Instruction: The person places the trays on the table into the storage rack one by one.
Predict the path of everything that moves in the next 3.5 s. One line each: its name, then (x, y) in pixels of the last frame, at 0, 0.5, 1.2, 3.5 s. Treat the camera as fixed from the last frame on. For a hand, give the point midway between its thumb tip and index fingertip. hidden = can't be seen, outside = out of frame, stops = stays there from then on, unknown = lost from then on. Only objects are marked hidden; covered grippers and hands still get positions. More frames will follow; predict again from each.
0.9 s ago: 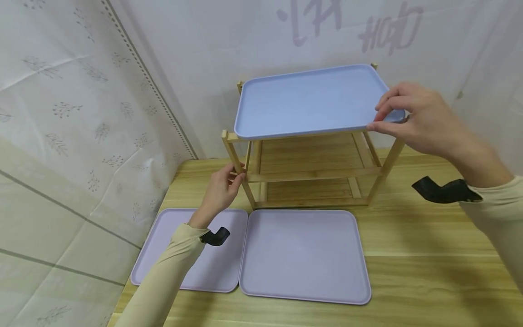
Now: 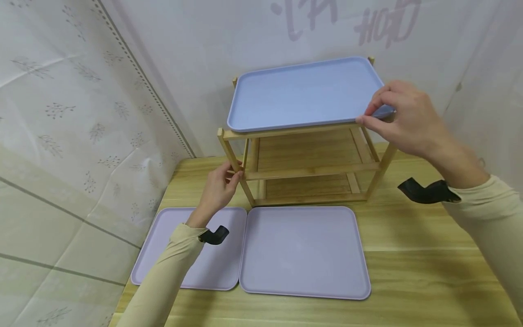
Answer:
right hand: (362, 121) (370, 156) (356, 264) unknown

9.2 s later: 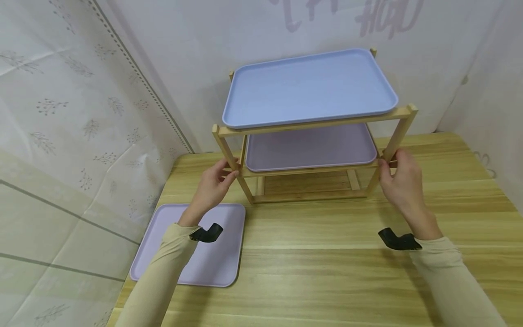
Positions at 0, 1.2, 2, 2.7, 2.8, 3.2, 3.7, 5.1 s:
purple tray: (190, 244) (194, 243) (200, 246) (202, 246) (203, 245) (207, 242) (219, 244) (303, 246)
left hand: (231, 167) (146, 240) (139, 250) (139, 251) (137, 247) (141, 239) (156, 243) (236, 241)

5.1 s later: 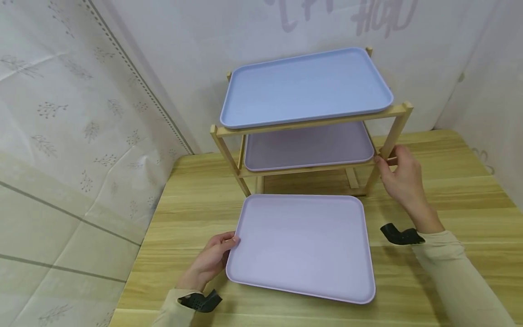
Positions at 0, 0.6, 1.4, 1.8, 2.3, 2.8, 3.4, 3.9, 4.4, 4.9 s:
purple tray: (302, 244) (312, 235) (312, 212) (311, 204) (310, 196) (309, 196) (310, 196) (310, 193) (309, 183) (308, 178)
left hand: (236, 240) (245, 235) (249, 219) (252, 210) (252, 205) (255, 212) (265, 234) (265, 232) (265, 216) (266, 206)

